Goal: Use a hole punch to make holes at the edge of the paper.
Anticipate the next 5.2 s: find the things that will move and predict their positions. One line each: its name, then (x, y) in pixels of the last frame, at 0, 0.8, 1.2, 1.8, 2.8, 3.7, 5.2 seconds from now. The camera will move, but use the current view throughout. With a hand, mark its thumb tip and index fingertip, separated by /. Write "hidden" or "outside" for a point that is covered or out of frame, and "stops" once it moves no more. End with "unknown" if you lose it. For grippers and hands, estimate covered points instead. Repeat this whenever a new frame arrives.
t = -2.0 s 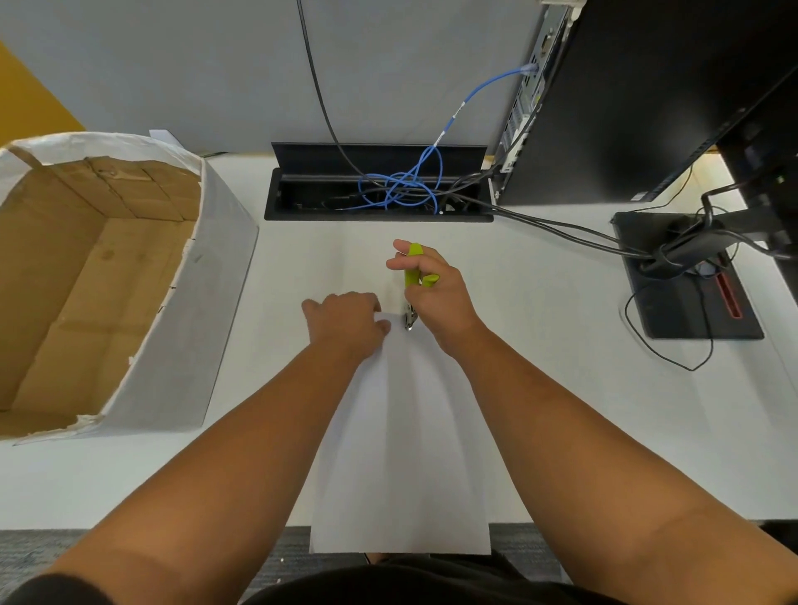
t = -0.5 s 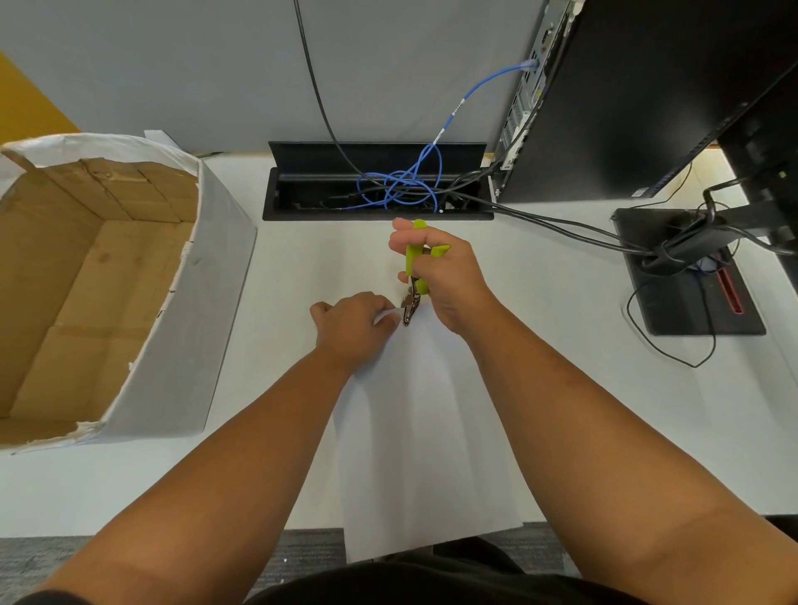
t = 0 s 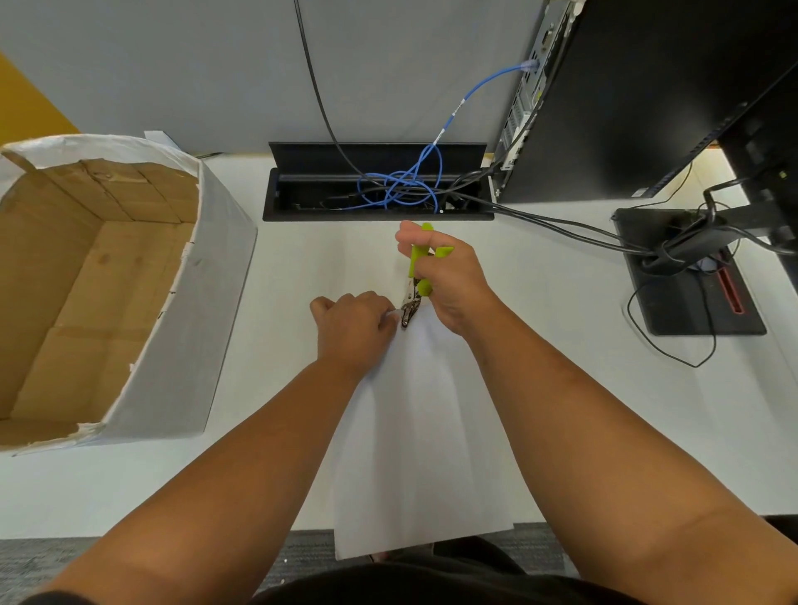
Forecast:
green-handled hole punch: (415, 278) (442, 271) (446, 280) (460, 284) (463, 280) (469, 284) (441, 282)
left hand: (387, 304)/(386, 322) (387, 311)/(391, 322) (391, 314)/(392, 324) (390, 313)/(393, 320) (393, 307)/(396, 315) (399, 312)/(402, 320) (381, 310)/(382, 321)
right hand: (418, 278)/(396, 239) (441, 268)/(425, 242) (443, 274)/(424, 253) (456, 270)/(447, 257) (459, 263)/(471, 238) (463, 245)/(453, 226) (428, 250)/(432, 232)

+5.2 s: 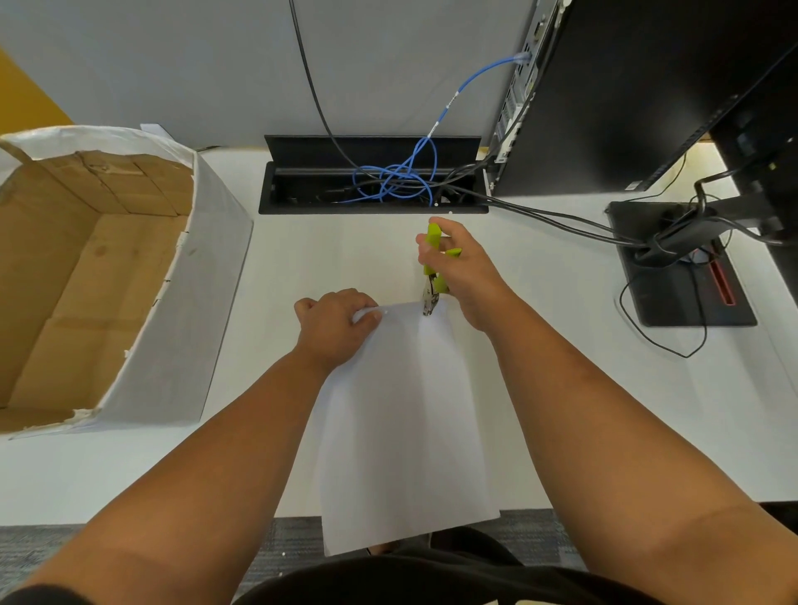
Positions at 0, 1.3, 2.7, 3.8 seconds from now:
green-handled hole punch: (434, 272) (440, 273) (462, 275) (502, 300)
left hand: (375, 301)/(376, 312) (409, 295)/(405, 306) (416, 302)/(411, 315) (407, 294)/(407, 303)
right hand: (421, 240)/(426, 223) (427, 269)/(432, 269) (444, 274)/(455, 275) (438, 305)/(437, 303)

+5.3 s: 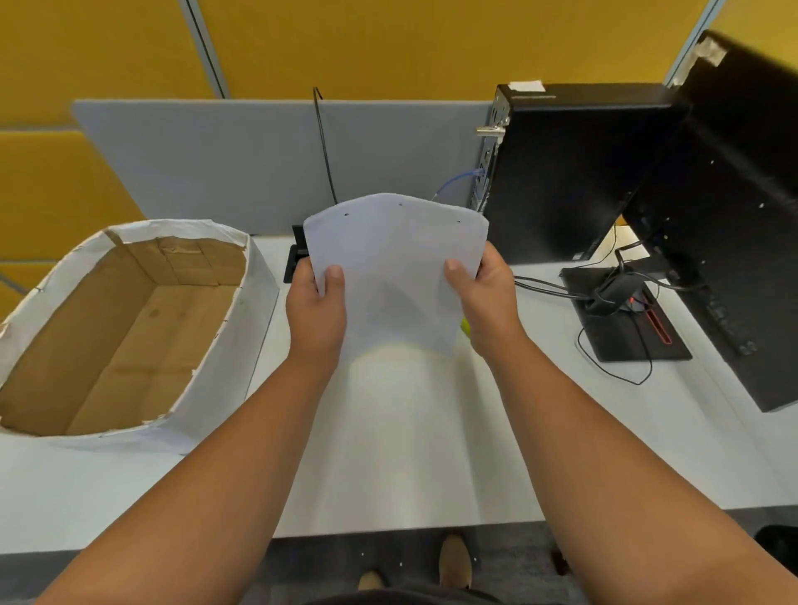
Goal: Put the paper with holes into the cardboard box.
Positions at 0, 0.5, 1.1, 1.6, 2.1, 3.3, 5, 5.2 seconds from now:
white paper sheets: (397, 281) (400, 290) (406, 292) (402, 298) (401, 299) (344, 305) (152, 360) (155, 361)
left hand: (331, 263)/(332, 255) (343, 292)/(340, 278) (352, 295)/(348, 281) (350, 301)/(346, 291) (350, 313)/(347, 296) (270, 298)/(254, 259) (109, 340)/(120, 334) (118, 339)/(126, 342)
right hand: (448, 263)/(450, 244) (444, 283)/(446, 264) (447, 290)/(450, 273) (442, 296)/(447, 281) (440, 307)/(447, 291) (390, 277)/(413, 227) (198, 347)/(182, 354) (199, 351)/(181, 355)

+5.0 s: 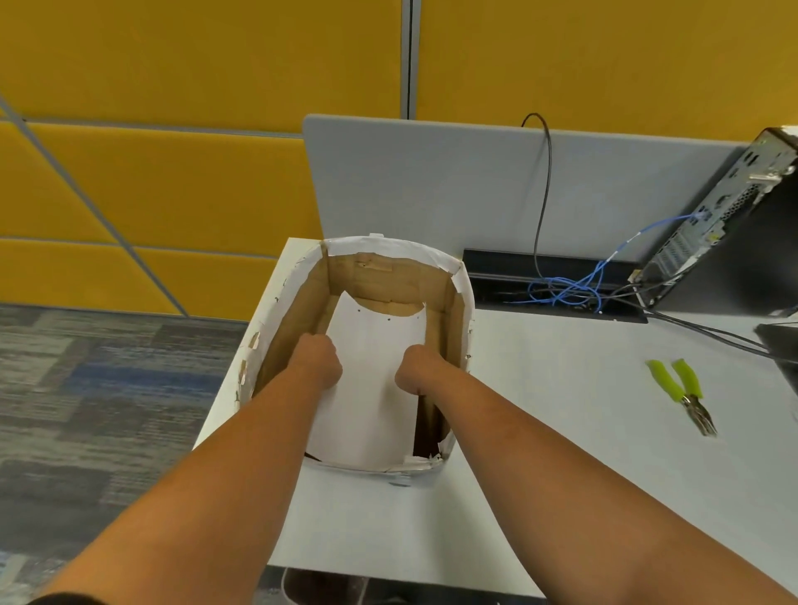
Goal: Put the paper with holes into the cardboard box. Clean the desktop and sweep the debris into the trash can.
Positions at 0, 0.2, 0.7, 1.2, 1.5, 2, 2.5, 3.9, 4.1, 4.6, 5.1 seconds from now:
white paper sheets: (369, 382) (373, 383) (382, 384) (389, 377) stops
left hand: (326, 356)/(325, 348) (333, 355)/(331, 357) (350, 344)/(349, 316) (426, 313)/(427, 302) (506, 323)/(504, 304) (572, 385)/(563, 367) (549, 389)/(521, 368) (520, 348)/(512, 339) (521, 346)/(512, 336) (512, 345)/(503, 336) (542, 394)/(531, 379)
right hand: (417, 375)/(413, 383) (420, 379)/(414, 384) (417, 346)/(417, 324) (504, 338)/(503, 301) (585, 351)/(578, 315) (650, 402)/(634, 373) (640, 423)/(652, 402) (540, 374)/(528, 345) (549, 360)/(541, 330) (533, 376)/(516, 348) (588, 446)/(559, 412)

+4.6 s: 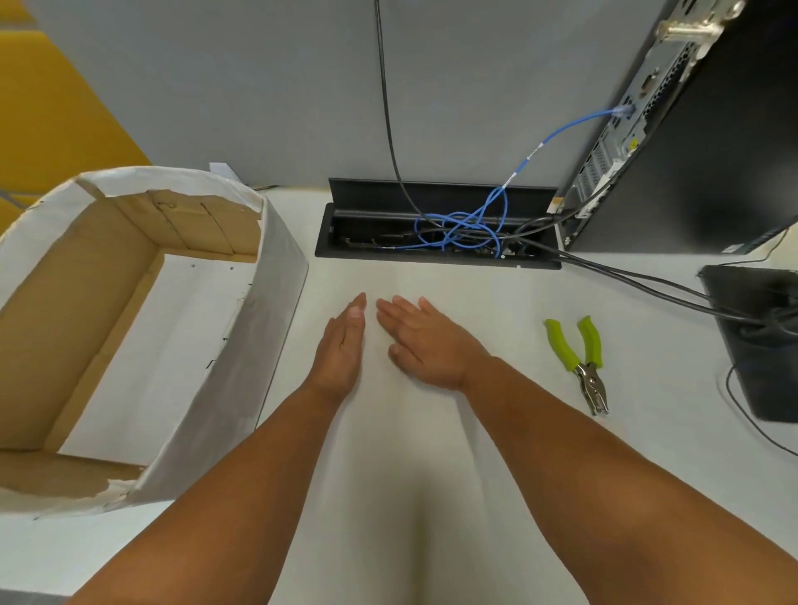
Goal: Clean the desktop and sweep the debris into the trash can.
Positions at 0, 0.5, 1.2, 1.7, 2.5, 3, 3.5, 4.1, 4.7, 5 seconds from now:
left hand: (355, 308)/(362, 294) (377, 373)/(382, 351) (358, 381)/(354, 355) (349, 379)/(351, 352) (377, 428)/(376, 394) (391, 458)/(392, 418) (376, 492)/(386, 448) (376, 538)/(378, 479) (357, 508)/(362, 464) (357, 508)/(362, 462)
right hand: (391, 345)/(380, 309) (429, 437)/(411, 391) (464, 387)/(462, 344) (399, 333)/(397, 297) (442, 492)/(412, 441) (489, 484)/(493, 422) (474, 475)/(485, 421) (462, 516)/(460, 456) (412, 456)/(405, 405) (403, 486)/(378, 441)

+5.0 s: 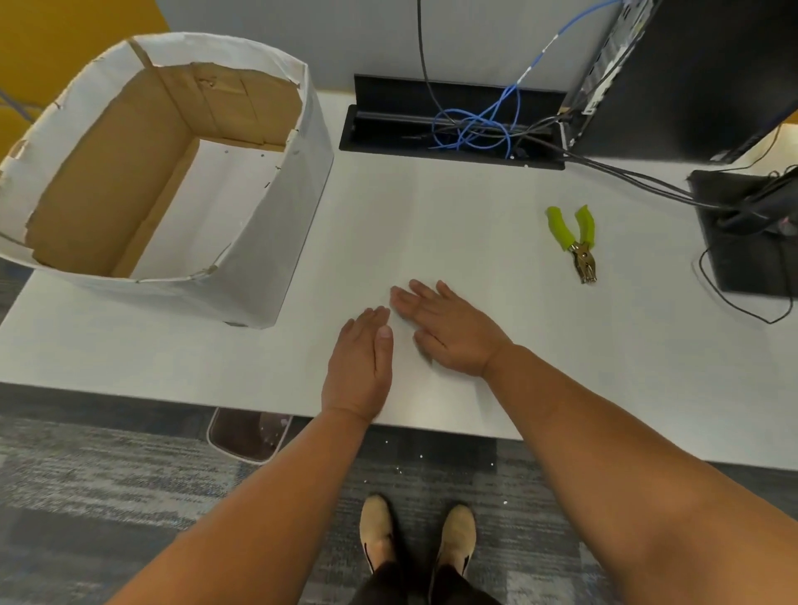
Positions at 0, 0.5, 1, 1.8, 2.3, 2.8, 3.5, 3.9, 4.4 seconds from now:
tiny white paper scraps: hidden hidden hidden hidden hidden (380, 442) (280, 447) (253, 435) (271, 429)
left hand: (382, 327)/(384, 308) (397, 349)/(388, 318) (388, 388)/(387, 364) (396, 416)/(433, 427) (393, 415)/(425, 415) (389, 416)/(420, 423) (266, 428)/(292, 420) (229, 428)/(256, 419) (203, 396)/(225, 398)
right hand: (417, 328)/(396, 293) (478, 375)/(470, 329) (438, 390)/(441, 339) (445, 378)/(439, 330) (413, 477)/(385, 423) (410, 454)/(382, 408) (342, 341)/(337, 305) (338, 326)/(330, 292) (337, 327)/(332, 292)

